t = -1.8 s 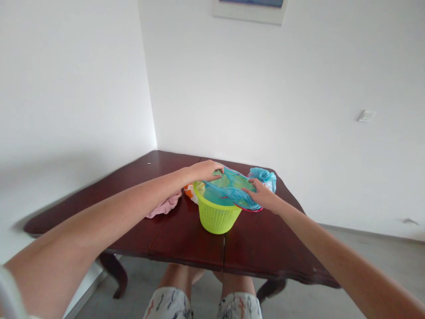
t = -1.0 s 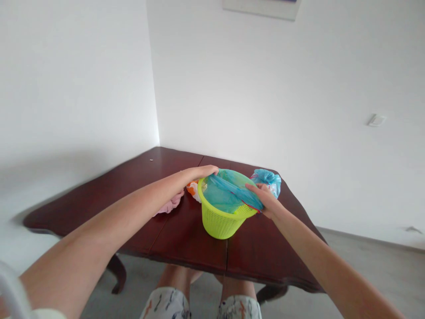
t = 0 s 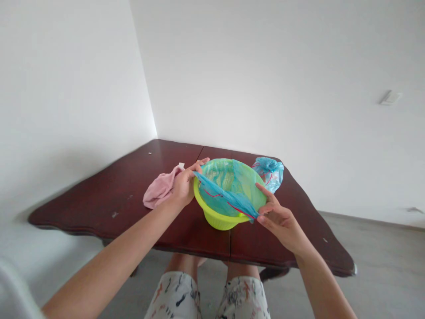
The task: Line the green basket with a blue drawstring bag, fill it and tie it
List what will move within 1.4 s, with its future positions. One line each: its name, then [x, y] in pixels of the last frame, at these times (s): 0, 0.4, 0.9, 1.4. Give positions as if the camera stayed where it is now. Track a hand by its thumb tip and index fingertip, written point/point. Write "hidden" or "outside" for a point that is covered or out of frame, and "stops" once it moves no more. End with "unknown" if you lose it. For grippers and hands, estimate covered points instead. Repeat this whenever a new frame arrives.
left hand: [200, 174]/[200, 176] [188, 176]/[198, 182] [191, 186]/[195, 191] [195, 198]/[195, 205]
right hand: [257, 216]/[259, 220] [254, 224]/[257, 227] [257, 207]/[257, 209] [250, 213]/[246, 210]

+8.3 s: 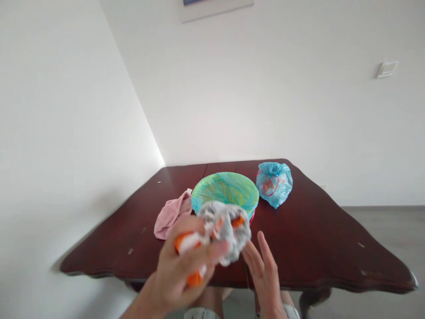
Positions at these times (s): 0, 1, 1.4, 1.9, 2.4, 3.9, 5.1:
blue drawstring bag: [226, 191] [226, 191] [209, 201] [209, 209] [218, 207] [213, 216] [236, 208]
crumpled orange and white bag: [212, 236] [220, 212] stops
left hand: [216, 248]/[222, 242] [186, 192]/[186, 197] [195, 198]/[192, 203] [201, 203]/[198, 209] [204, 205]/[208, 220] [216, 239]/[216, 214] [226, 215]/[227, 183]
right hand: [244, 254]/[239, 225] [267, 229]/[262, 225] [257, 202]/[259, 213] [256, 207]/[270, 221] unknown

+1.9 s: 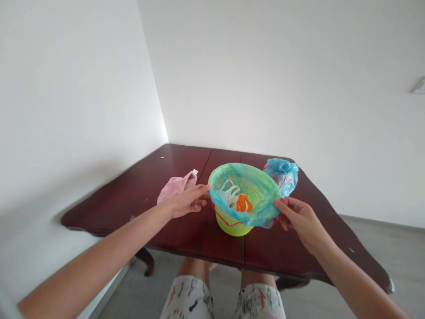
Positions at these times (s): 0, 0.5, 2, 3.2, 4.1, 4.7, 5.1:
blue drawstring bag: [244, 194] [249, 193] [263, 203] [267, 198] [256, 169] [265, 164] [281, 172]
crumpled orange and white bag: [238, 200] [238, 200] [238, 200] [238, 200] [238, 200] [272, 196] [293, 215]
left hand: [212, 186]/[207, 191] [215, 188]/[216, 203] [227, 223]/[233, 199] [239, 202]/[246, 171] [234, 134]/[231, 116] [233, 106]/[238, 100] [234, 101]/[241, 102]

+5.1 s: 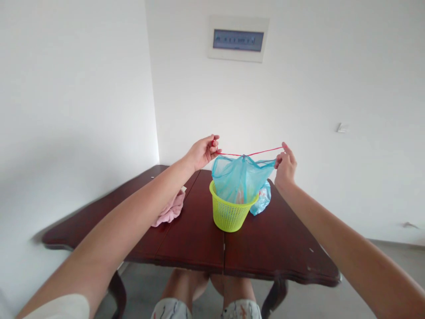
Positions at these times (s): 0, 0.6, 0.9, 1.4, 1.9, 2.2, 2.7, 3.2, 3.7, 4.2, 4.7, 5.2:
blue drawstring bag: [239, 178] [238, 184] [236, 187] [235, 190] [237, 200] [230, 204] [233, 196] [226, 222] [228, 225] [231, 237] [231, 230] [232, 230]
left hand: [214, 137]/[217, 138] [216, 150]/[214, 155] [225, 145]/[224, 135] [221, 173]/[221, 173] [225, 193]/[231, 182] [228, 179]/[220, 180] [186, 151]/[203, 168] [221, 165]/[226, 185] [237, 194]/[225, 205] [249, 204]/[232, 220] [235, 194]/[226, 213] [242, 204]/[231, 230]
right hand: [280, 152]/[282, 144] [269, 168]/[276, 151] [272, 165]/[276, 143] [254, 171]/[270, 141] [252, 182]/[265, 148] [256, 189]/[270, 157] [274, 187]/[286, 168] [240, 188]/[235, 176] [242, 182]/[242, 186] [237, 199]/[225, 195] [241, 202]/[230, 204] [245, 199]/[251, 215]

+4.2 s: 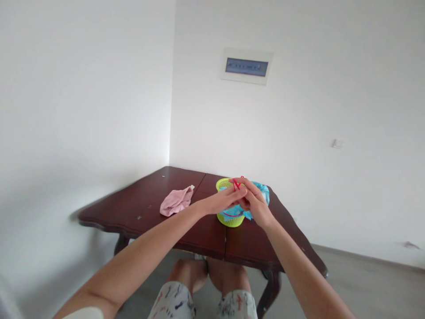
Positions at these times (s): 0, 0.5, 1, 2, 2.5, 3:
left hand: [248, 189]/[236, 203] [238, 185]/[231, 199] [243, 191]/[234, 211] [241, 195]/[241, 199] [242, 210]/[250, 214] [233, 211]/[233, 210]
right hand: [240, 184]/[232, 184] [243, 186]/[235, 191] [246, 187]/[250, 200] [244, 195]/[238, 197] [248, 186]/[245, 189] [235, 193]/[236, 203]

